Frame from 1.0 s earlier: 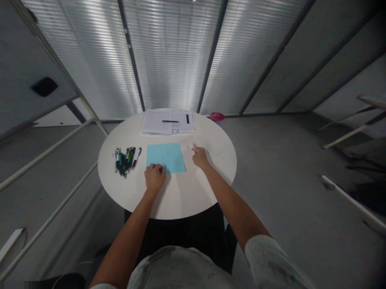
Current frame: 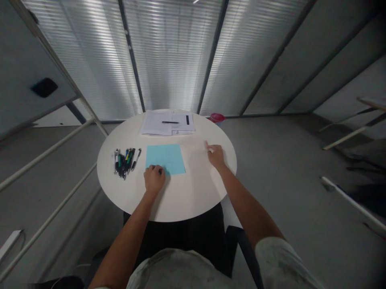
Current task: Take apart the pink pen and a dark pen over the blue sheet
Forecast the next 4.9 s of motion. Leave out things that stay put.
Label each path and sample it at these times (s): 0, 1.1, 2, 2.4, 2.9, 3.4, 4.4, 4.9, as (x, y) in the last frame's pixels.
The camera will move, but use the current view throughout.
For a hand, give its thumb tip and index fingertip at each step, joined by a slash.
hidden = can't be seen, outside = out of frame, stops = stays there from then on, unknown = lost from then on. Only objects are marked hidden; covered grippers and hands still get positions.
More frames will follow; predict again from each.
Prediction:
white pen barrel with black grip: (136, 159) (138, 157) (178, 165) (175, 161) stops
left hand: (161, 170)/(162, 170) (137, 167)/(134, 167) (171, 168)/(173, 166) (164, 162)/(163, 161) stops
right hand: (210, 152)/(206, 148) (195, 168)/(191, 166) (188, 155)/(185, 160) (186, 156)/(184, 158) (186, 156)/(183, 159) (186, 159)/(184, 159) (186, 156)/(186, 163) (187, 155)/(186, 166)

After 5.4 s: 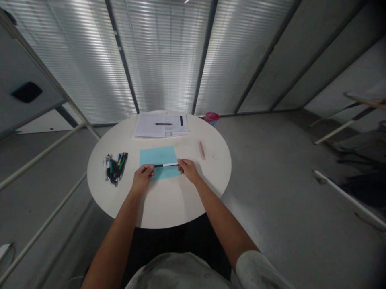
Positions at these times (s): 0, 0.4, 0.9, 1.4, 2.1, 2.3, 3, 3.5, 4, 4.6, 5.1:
right hand: (178, 159)/(179, 169) (177, 160)/(179, 169) (176, 162)/(177, 168) (178, 161)/(178, 167) (177, 162)/(177, 168) (177, 162)/(177, 167) (177, 161)/(176, 164) stops

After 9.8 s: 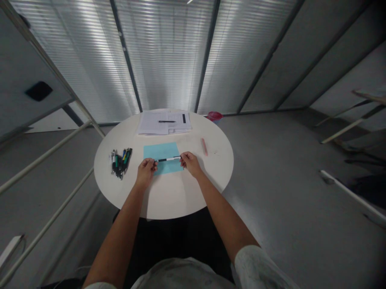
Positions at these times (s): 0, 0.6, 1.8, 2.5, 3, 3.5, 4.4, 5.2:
white pen barrel with black grip: (169, 159) (170, 158) (170, 158) (182, 150) (182, 152) (183, 153) (184, 155) (181, 151)
left hand: (155, 160)/(153, 162) (154, 160)/(155, 160) (152, 159)/(154, 160) (147, 159)/(146, 161) (153, 159)/(152, 161) stops
right hand: (181, 154)/(182, 157) (179, 157)/(180, 156) (181, 157)/(182, 156) (191, 151)/(192, 151) (193, 150)/(193, 152) unknown

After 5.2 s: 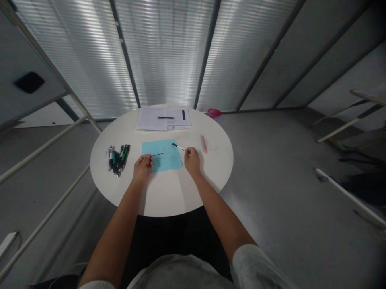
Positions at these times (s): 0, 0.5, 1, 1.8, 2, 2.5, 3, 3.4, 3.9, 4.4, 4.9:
thin dark ink refill: (157, 154) (162, 157) (164, 160) (174, 151) hidden hidden hidden hidden hidden hidden hidden
small silver pen tip: (150, 156) (155, 158) (155, 159) (155, 157) (158, 159) (162, 162) (154, 158) (155, 158) (156, 158) (155, 156) (159, 152)
left hand: (151, 156)/(150, 157) (153, 157)/(154, 159) (154, 158)/(153, 160) (155, 158)/(155, 158) (159, 159)/(159, 159) (162, 162)/(162, 163) (155, 157)/(154, 159) (155, 157)/(154, 160) (158, 160)/(157, 157) (159, 156)/(160, 155) (158, 156)/(160, 153)
right hand: (188, 152)/(186, 151) (177, 158)/(175, 152) (173, 161)/(173, 161) (180, 156)/(179, 156) (177, 157)/(175, 155) (165, 166)/(164, 163) (175, 158)/(176, 159) (180, 159)/(179, 159) stops

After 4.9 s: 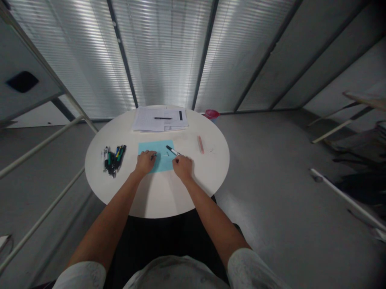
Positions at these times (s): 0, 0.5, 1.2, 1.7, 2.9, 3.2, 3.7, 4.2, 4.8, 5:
white pen barrel with black grip: (174, 153) (174, 153) (175, 153) (175, 152) (177, 146) (183, 145) (182, 152) (176, 154) stops
left hand: (154, 157)/(156, 154) (148, 158)/(148, 155) (145, 162)/(148, 158) (145, 162)/(148, 158) (145, 162)/(148, 158) (145, 162)/(148, 158) (145, 162)/(148, 158) (144, 162)/(148, 158) (146, 161)/(150, 158) (158, 159)/(161, 155)
right hand: (176, 159)/(175, 161) (176, 159)/(175, 161) (180, 162)/(177, 162) (180, 162)/(177, 162) (181, 151)/(181, 151) (184, 150)/(185, 148) (182, 154)/(180, 152) (177, 156)/(178, 155) stops

